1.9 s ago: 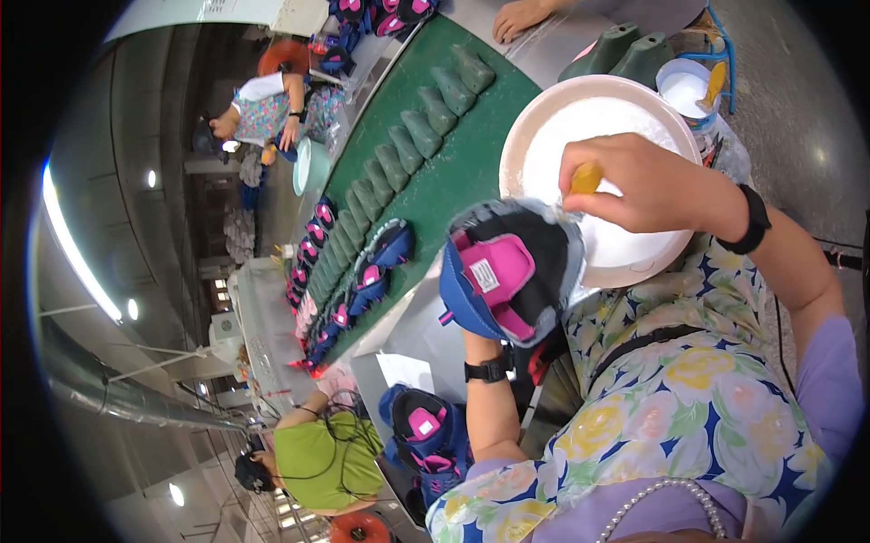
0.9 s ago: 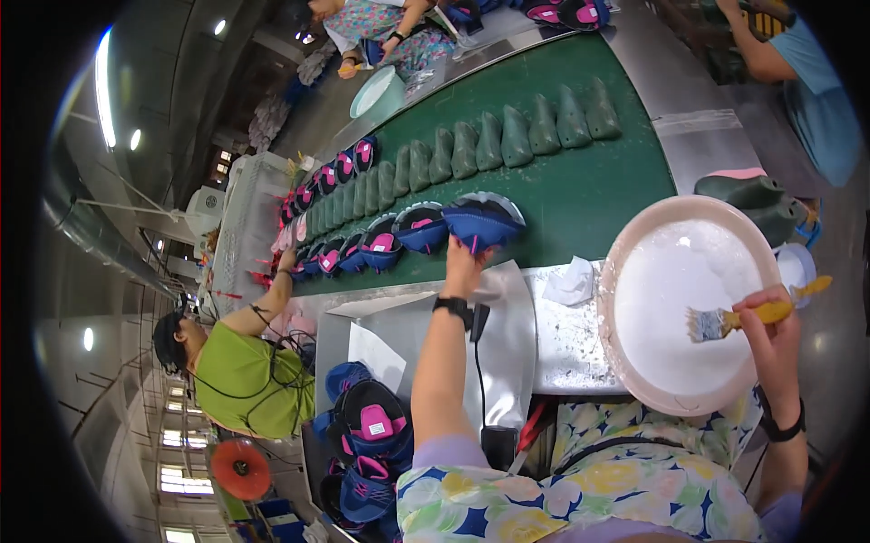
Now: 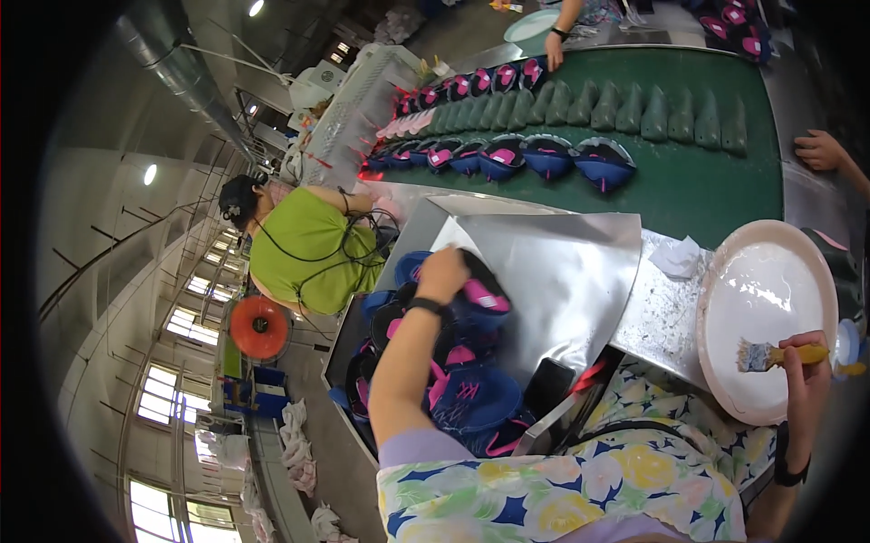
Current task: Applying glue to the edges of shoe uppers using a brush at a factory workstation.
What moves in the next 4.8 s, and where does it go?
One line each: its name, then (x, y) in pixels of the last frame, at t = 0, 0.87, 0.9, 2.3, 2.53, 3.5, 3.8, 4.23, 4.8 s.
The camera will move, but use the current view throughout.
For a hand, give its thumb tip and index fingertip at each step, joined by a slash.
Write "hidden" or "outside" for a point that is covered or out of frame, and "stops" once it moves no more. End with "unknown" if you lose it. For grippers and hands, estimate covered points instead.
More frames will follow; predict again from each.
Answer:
yellow-handled glue brush: (782, 357) (782, 319) (782, 317) (791, 306) (777, 319) (798, 326) (787, 335) (792, 329) (804, 343)
navy and pink shoe upper: (604, 163) (604, 163) (604, 163) (604, 163) (604, 163) (604, 163) (604, 163) (604, 163) (565, 153)
navy and pink shoe upper: (469, 288) (553, 307) (557, 308) (716, 264) (720, 265) (687, 322) (688, 319) (660, 231) (627, 167)
navy and pink shoe upper: (478, 315) (606, 284) stops
left hand: (462, 267)/(456, 259) (505, 294)/(539, 271) (510, 300)/(545, 278) (686, 249)/(686, 213) (690, 254)/(689, 211) (673, 280)/(682, 261) (672, 271)/(680, 248) (627, 222)/(630, 206) (573, 177)/(569, 162)
right hand: (792, 348)/(793, 345) (781, 323)/(789, 306) (777, 319)/(786, 301) (788, 303)/(795, 301) (775, 313)/(784, 308) (783, 336)/(793, 320) (774, 346)/(784, 333) (786, 333)/(794, 326) (804, 344)/(810, 334)

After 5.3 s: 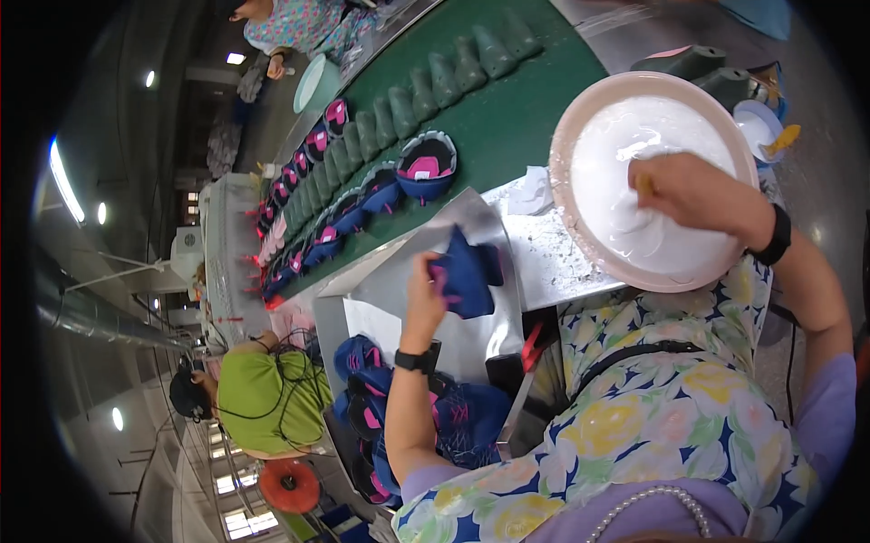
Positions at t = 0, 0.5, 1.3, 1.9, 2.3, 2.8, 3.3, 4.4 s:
yellow-handled glue brush: (644, 190) (661, 107) (685, 158) (655, 169) (659, 171) (686, 175) (725, 168) (715, 207)
navy and pink shoe upper: (427, 166) (427, 166) (427, 166) (427, 166) (427, 166) (427, 166) (405, 175) (396, 186)
navy and pink shoe upper: (465, 274) (527, 199) (529, 221) hidden hidden hidden (442, 142) (442, 142)
left hand: (450, 279)/(444, 254) (495, 181)/(488, 153) (494, 190)/(521, 171) unknown
right hand: (643, 202)/(645, 182) (651, 125)/(667, 108) (675, 182)/(682, 155) (649, 192)/(650, 165) (653, 194)/(657, 172) (681, 183)/(686, 171) (732, 159)/(732, 150) (718, 201)/(718, 190)

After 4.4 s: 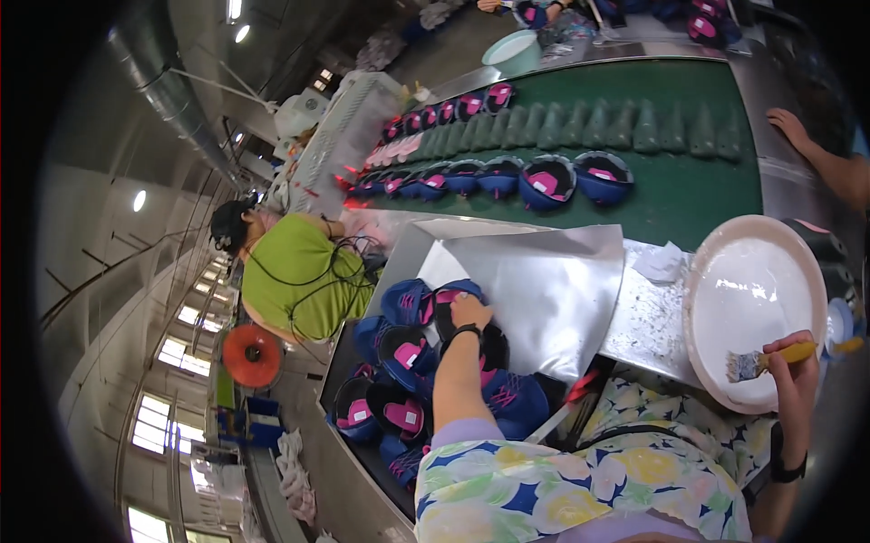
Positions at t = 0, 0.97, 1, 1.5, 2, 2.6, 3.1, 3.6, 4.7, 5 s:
yellow-handled glue brush: (771, 358) (744, 313) (734, 314) (793, 315) (804, 269) (777, 302) (794, 321) (771, 317) (759, 356) (810, 323)
navy and pink shoe upper: (459, 304) (585, 298) (585, 297) (587, 254) (700, 294) (717, 269) (687, 313) (701, 319) (683, 281) (646, 220)
left hand: (488, 307)/(471, 296) (572, 286)/(583, 267) (572, 289)/(580, 269) (558, 234)/(562, 214) (664, 237)/(681, 230) (666, 263)/(662, 225) (665, 267)/(681, 259) (677, 323)/(689, 305) (659, 276)/(656, 241) (612, 226)/(601, 210)
right hand: (775, 355)/(780, 348) (737, 323)/(744, 313) (727, 324)/(732, 314) (783, 323)/(792, 311) (799, 275)/(802, 262) (776, 295)/(778, 296) (779, 334)/(798, 319) (763, 321)/(771, 311) (753, 368)/(760, 357) (809, 320)/(815, 317)

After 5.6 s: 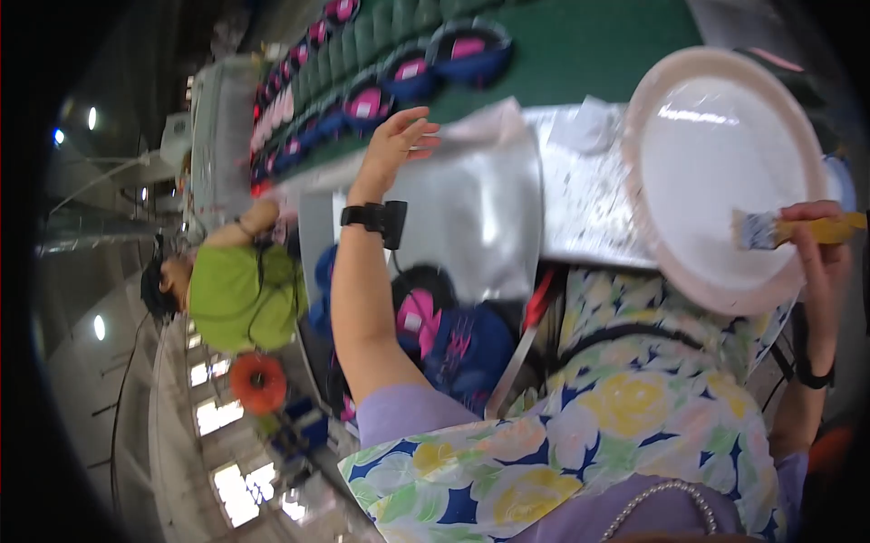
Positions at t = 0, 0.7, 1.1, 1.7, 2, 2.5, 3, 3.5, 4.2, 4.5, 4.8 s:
yellow-handled glue brush: (795, 231) (745, 230) (770, 206) (724, 185) (741, 197) (772, 190) (708, 171) (799, 151) (762, 167) (801, 184) (728, 337)
navy and pink shoe upper: hidden (435, 210) (503, 187) (508, 139) (542, 77) (531, 55) (468, 76) (636, 162) (670, 118) (613, 121) (641, 281)
left hand: (421, 130)/(420, 116) (439, 191)/(414, 181) (442, 216)/(478, 185) (496, 193)/(500, 172) (508, 146)/(514, 118) (524, 67)/(523, 49) (423, 64)/(442, 38) (610, 89)/(620, 68) (637, 117)/(591, 48) (585, 95)/(555, 43) (629, 190)/(654, 173)
right hand: (799, 223)/(797, 209) (744, 230)/(749, 217) (767, 199)/(772, 190) (713, 195)/(725, 187) (730, 203)/(739, 188) (754, 195)/(767, 187) (709, 203)/(706, 174) (790, 164)/(796, 137) (759, 159)/(760, 155) (795, 184)/(801, 165) (723, 319)/(740, 311)

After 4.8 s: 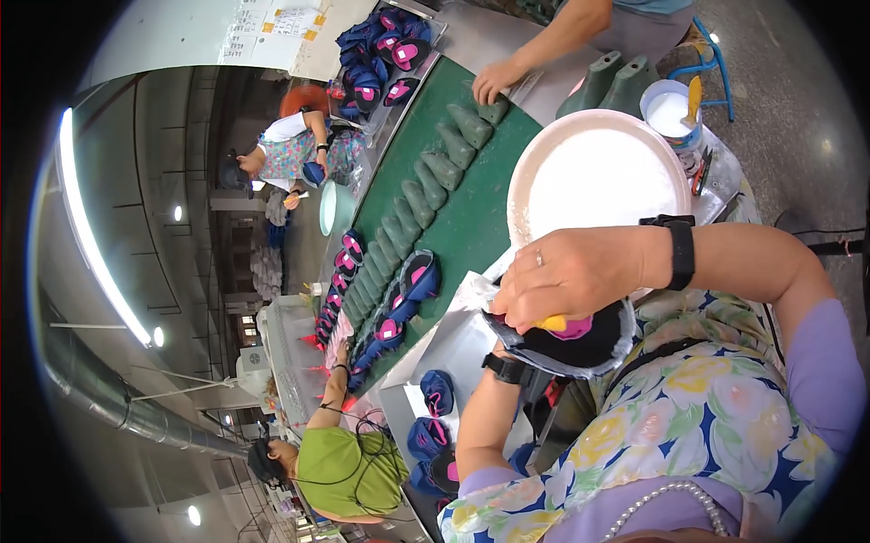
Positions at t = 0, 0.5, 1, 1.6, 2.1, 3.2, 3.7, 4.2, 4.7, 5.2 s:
yellow-handled glue brush: (546, 323) (561, 212) (576, 201) (605, 200) (628, 197) (580, 255) (524, 183) (561, 207) (547, 236) (541, 204)
navy and pink shoe upper: (564, 333) (548, 290) (513, 285) (444, 260) (424, 265) stops
navy and pink shoe upper: (498, 401) (498, 401) (498, 401) (498, 401) (498, 401) (492, 358) (508, 284) (484, 249) (524, 301) (542, 291)
left hand: (518, 289)/(542, 264) (502, 281)/(515, 255) (481, 278)/(488, 251) (445, 277)/(438, 269) (429, 293)/(420, 287) (480, 354)/(471, 348) (465, 273)/(465, 246) (487, 266)/(437, 258) (508, 288)/(508, 259) (529, 299)/(522, 272)
right hand: (533, 318)/(528, 307) (557, 229)/(558, 211) (570, 224)/(569, 205) (599, 199)/(602, 186) (628, 194)/(625, 184) (584, 262)/(581, 248) (523, 198)/(527, 179) (545, 206)/(560, 197) (550, 260)/(546, 237) (538, 225)/(539, 205)

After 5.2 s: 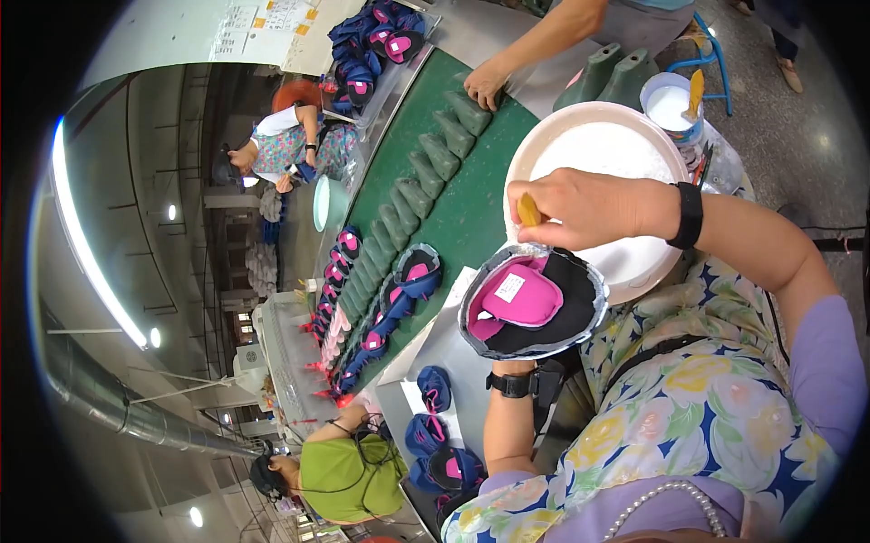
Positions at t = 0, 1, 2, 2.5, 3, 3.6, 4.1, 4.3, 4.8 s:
yellow-handled glue brush: (530, 219) (570, 230) (632, 180) (608, 191) (594, 189) (566, 154) (582, 153) (570, 196) (577, 187)
navy and pink shoe upper: (419, 271) (419, 271) (404, 283) stops
navy and pink shoe upper: (531, 301) (490, 292) (427, 246) stops
navy and pink shoe upper: (434, 388) (434, 388) (434, 388) (459, 388) (465, 328) (501, 241) (503, 252) (529, 286) (555, 280)
left hand: (520, 305)/(514, 278) (483, 293)/(462, 276) (434, 268)/(418, 265) (462, 401)/(461, 384) (464, 340)/(449, 322) (482, 260)/(467, 240) (471, 260)/(456, 240) (505, 270)/(524, 247) (524, 276)/(532, 251)
right hand: (527, 239)/(528, 219) (567, 253)/(565, 234) (634, 175)/(630, 166) (607, 189)/(606, 179) (595, 208)/(593, 193) (551, 167)/(573, 148) (570, 163)/(576, 150) (570, 218)/(567, 197) (572, 204)/(574, 189)

